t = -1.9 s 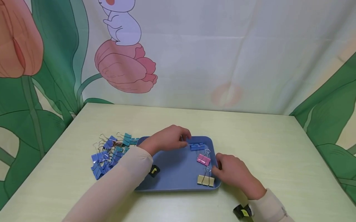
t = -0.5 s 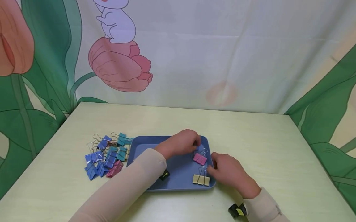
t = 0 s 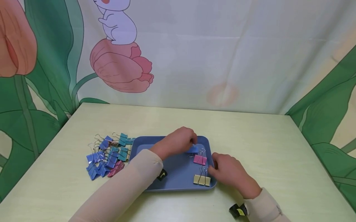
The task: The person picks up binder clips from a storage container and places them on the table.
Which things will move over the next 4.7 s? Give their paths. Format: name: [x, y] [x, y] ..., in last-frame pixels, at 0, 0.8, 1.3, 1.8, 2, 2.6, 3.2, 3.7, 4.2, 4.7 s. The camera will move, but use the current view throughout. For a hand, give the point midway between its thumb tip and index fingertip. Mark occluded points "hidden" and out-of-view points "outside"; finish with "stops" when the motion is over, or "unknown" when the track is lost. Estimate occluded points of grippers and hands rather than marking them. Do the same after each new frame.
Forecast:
blue binder clip: [194, 149] [182, 143] [164, 133] [142, 132] [132, 135] [121, 140] [120, 141] [121, 141] [122, 141] hidden
left hand: [189, 140] [178, 134] [161, 126] [141, 123] [132, 125] [121, 130] [118, 131] [119, 131] [126, 131] [143, 129]

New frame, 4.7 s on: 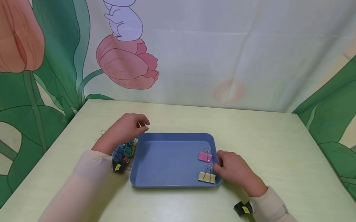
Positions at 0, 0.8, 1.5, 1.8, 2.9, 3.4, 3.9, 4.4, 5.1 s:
pink binder clip: [205, 157] [205, 157] [205, 157] [205, 157] [206, 158] [204, 156] [191, 150] [172, 141] [139, 133]
left hand: [148, 126] [172, 129] [188, 136] [194, 138] [202, 144] [199, 143] [188, 137] [169, 129] [138, 123]

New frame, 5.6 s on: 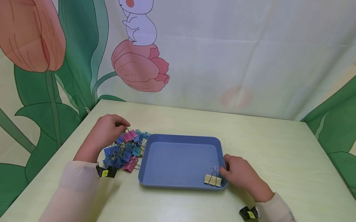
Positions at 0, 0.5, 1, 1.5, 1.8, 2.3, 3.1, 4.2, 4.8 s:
pink binder clip: [130, 135] [121, 138] [126, 145] stops
left hand: [130, 124] [123, 127] [123, 129] [134, 128] [144, 130] [165, 135] [203, 157] [208, 164] [204, 161]

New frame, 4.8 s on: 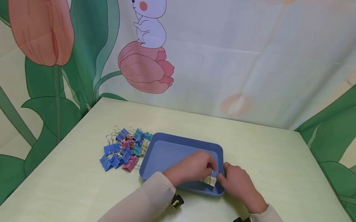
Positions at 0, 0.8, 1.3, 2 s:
pale yellow binder clip: [209, 181] [153, 145] [133, 146] hidden
left hand: [204, 163] [152, 133] [133, 134] unknown

